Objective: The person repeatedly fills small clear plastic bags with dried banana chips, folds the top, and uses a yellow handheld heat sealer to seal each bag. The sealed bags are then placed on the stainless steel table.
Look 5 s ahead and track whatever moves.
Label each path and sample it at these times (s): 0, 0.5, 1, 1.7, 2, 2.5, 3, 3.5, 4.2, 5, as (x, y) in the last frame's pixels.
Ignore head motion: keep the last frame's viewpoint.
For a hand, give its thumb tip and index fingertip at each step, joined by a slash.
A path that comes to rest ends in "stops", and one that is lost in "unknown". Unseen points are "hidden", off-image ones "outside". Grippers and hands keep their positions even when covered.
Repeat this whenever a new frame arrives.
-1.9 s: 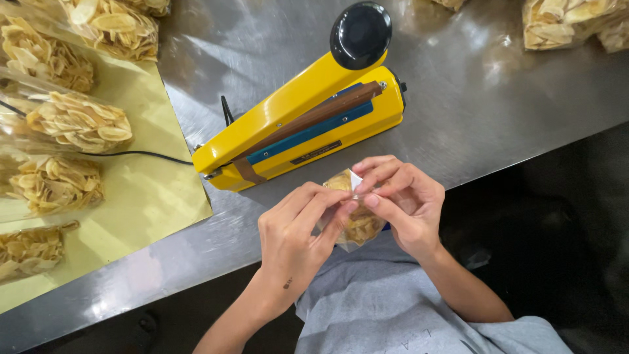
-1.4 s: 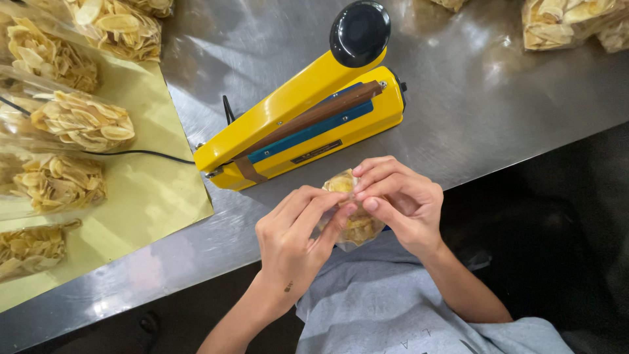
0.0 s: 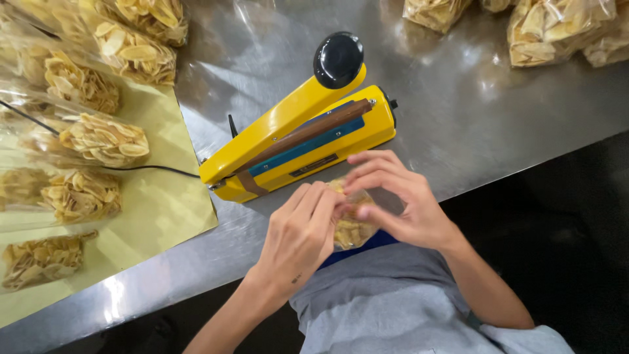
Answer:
clear bag of banana chips: (351, 218) (366, 232) (347, 228) (331, 191) (331, 189) (325, 168) (330, 184) (324, 177) (322, 160) (335, 178)
yellow heat sealer: (300, 138) (300, 138) (300, 138) (300, 138) (300, 138) (300, 138) (300, 138) (300, 138) (300, 138) (269, 134)
left hand: (343, 205)/(337, 200) (352, 222)/(354, 216) (338, 194)/(334, 187) (333, 111)/(343, 114) (326, 132)/(339, 127) (325, 121)/(333, 120) (311, 119)/(316, 122) (308, 112)/(311, 114) stops
right hand: (352, 211)/(350, 192) (358, 229)/(361, 210) (339, 199)/(341, 195) (330, 157)/(334, 155) (332, 153)/(339, 152) (295, 190)/(338, 118) (288, 169)/(339, 100) (292, 132)/(343, 126) (306, 188)/(315, 149) (284, 80)/(286, 57)

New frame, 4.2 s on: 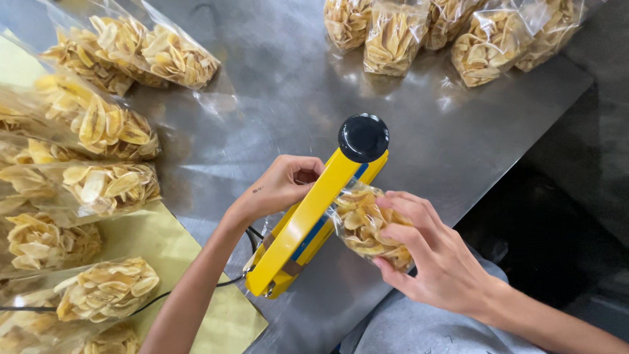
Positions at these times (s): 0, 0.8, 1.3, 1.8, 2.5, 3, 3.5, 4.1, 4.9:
clear bag of banana chips: (371, 227) (377, 233) (377, 233) (377, 229) (374, 226) (369, 229) (368, 233) (368, 238) (370, 241)
yellow heat sealer: (310, 219) (305, 220) (311, 224) (316, 216) (313, 221) (310, 220) (308, 214) (309, 209) (322, 215)
left hand: (326, 188)/(328, 188) (322, 185)/(326, 182) (326, 187)/(325, 185) (321, 186)/(326, 179) (322, 184)/(330, 175) (320, 185)/(315, 170) (318, 184)/(319, 187) (317, 190)/(317, 195) (321, 190)/(316, 198)
right hand: (375, 262)/(385, 230) (333, 179)/(331, 159) (345, 156)/(334, 150) (342, 154)/(329, 141) (349, 144)/(339, 144) (343, 151)/(338, 155) (348, 144)/(342, 145) (359, 140)/(351, 132) (370, 144)/(340, 144)

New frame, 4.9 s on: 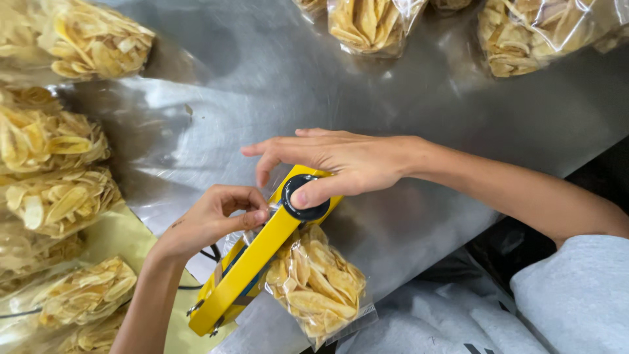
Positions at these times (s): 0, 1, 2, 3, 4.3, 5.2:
clear bag of banana chips: (316, 283) (326, 289) (312, 304) (261, 347) outside outside
yellow heat sealer: (263, 251) (278, 267) (261, 258) stops
left hand: (264, 221)/(263, 224) (279, 229)/(284, 223) (260, 230)/(273, 222) (254, 265)/(266, 253) (314, 336)/(304, 334) (311, 330)/(290, 318)
right hand: (297, 204)/(270, 185) (310, 241)/(291, 222) (295, 330)/(288, 298) (296, 269)/(284, 240) (326, 332)/(329, 334) (355, 301)/(377, 300)

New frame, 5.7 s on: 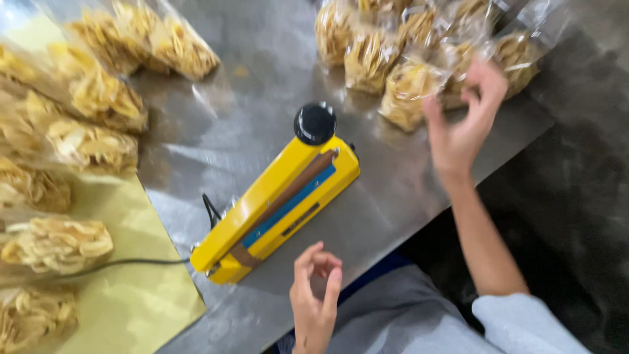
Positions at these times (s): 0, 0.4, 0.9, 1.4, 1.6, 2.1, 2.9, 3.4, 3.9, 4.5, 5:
clear bag of banana chips: (411, 93) (411, 93) (422, 96) (468, 138) (473, 134) (474, 146) (468, 191) (461, 181) (459, 195) (466, 192) (459, 188)
left hand: (336, 270)/(320, 245) (336, 276)/(328, 258) (426, 204)/(418, 172) (411, 146)/(404, 144) (408, 147)/(412, 139) (418, 173)/(407, 159) (390, 202)/(404, 192) (394, 213)/(402, 196) (418, 208)/(414, 190) (418, 210)/(413, 196) (415, 207)/(407, 196)
right hand: (429, 96)/(472, 73) (414, 113)/(439, 101) (433, 86)/(432, 84) (464, 132)/(457, 121) (461, 135)/(454, 122) (449, 157)/(448, 150) (487, 190)/(446, 178) (465, 193)/(444, 178) (445, 200)/(431, 184) (525, 46)/(529, 37) (527, 50)/(528, 39)

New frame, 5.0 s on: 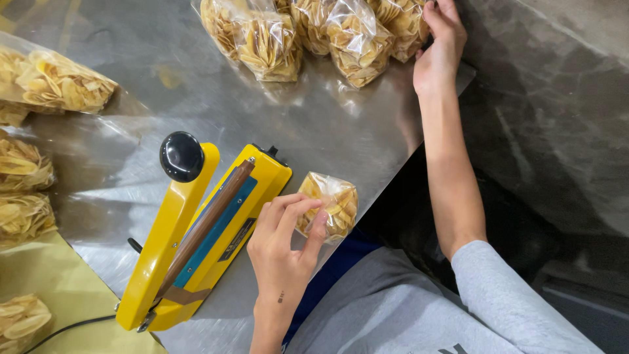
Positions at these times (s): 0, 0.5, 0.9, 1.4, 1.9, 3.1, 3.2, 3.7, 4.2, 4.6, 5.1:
clear bag of banana chips: (328, 206) (322, 211) (291, 244) (254, 232) (245, 238) (246, 256) (245, 255) (239, 255) (238, 257) (240, 258) (243, 255)
yellow heat sealer: (200, 237) (200, 237) (200, 237) (200, 237) (200, 237) (200, 237) (201, 231) (219, 232) (219, 235) (217, 235) (213, 232)
left hand: (325, 214)/(315, 204) (310, 208)/(305, 207) (247, 223)/(245, 218) (125, 190)/(131, 178) (197, 198)/(206, 195) (192, 213)/(201, 208) (193, 213)/(202, 208) (192, 213)/(200, 210) (192, 212)/(199, 213) (194, 213)/(200, 214) (198, 210)/(202, 212)
right hand: (430, 7)/outside (434, 30)/(453, 12) (308, 272)/(283, 185) (248, 250)/(248, 187) (230, 251)/(241, 189) (205, 129)/(199, 111) (185, 134)/(156, 136) (210, 142)/(199, 158) (225, 151)/(221, 160) (225, 152)/(221, 159) (216, 142)/(216, 148)

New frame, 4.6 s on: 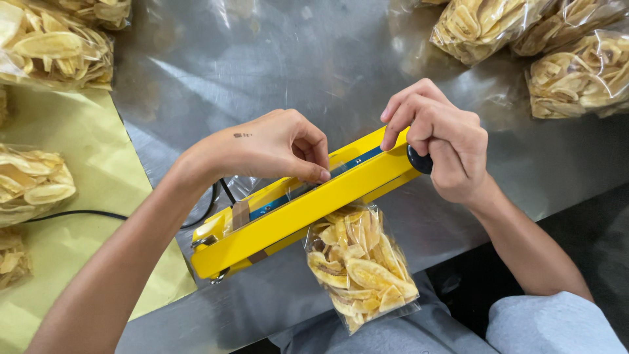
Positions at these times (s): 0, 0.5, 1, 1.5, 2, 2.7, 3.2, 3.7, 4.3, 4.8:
clear bag of banana chips: (361, 265) (363, 262) (363, 265) (356, 265) (355, 258) (359, 275) (365, 282) (367, 281) (386, 295) (398, 303)
left hand: (325, 178)/(320, 176) (327, 175)/(322, 175) (329, 179)/(321, 178) (324, 179)/(319, 177) (326, 188)/(325, 189) (273, 321)/(258, 321) (351, 318)/(335, 309) (353, 315)/(340, 301) (403, 306)/(390, 292) (402, 307)/(394, 300)
right hand: (430, 139)/(430, 150) (439, 124)/(425, 128) (442, 128)/(424, 132) (440, 123)/(423, 130) (488, 159)/(458, 135) (372, 277)/(384, 259) (394, 299)/(414, 255) (403, 300)/(409, 266) (393, 296)/(402, 262) (397, 301)/(411, 278)

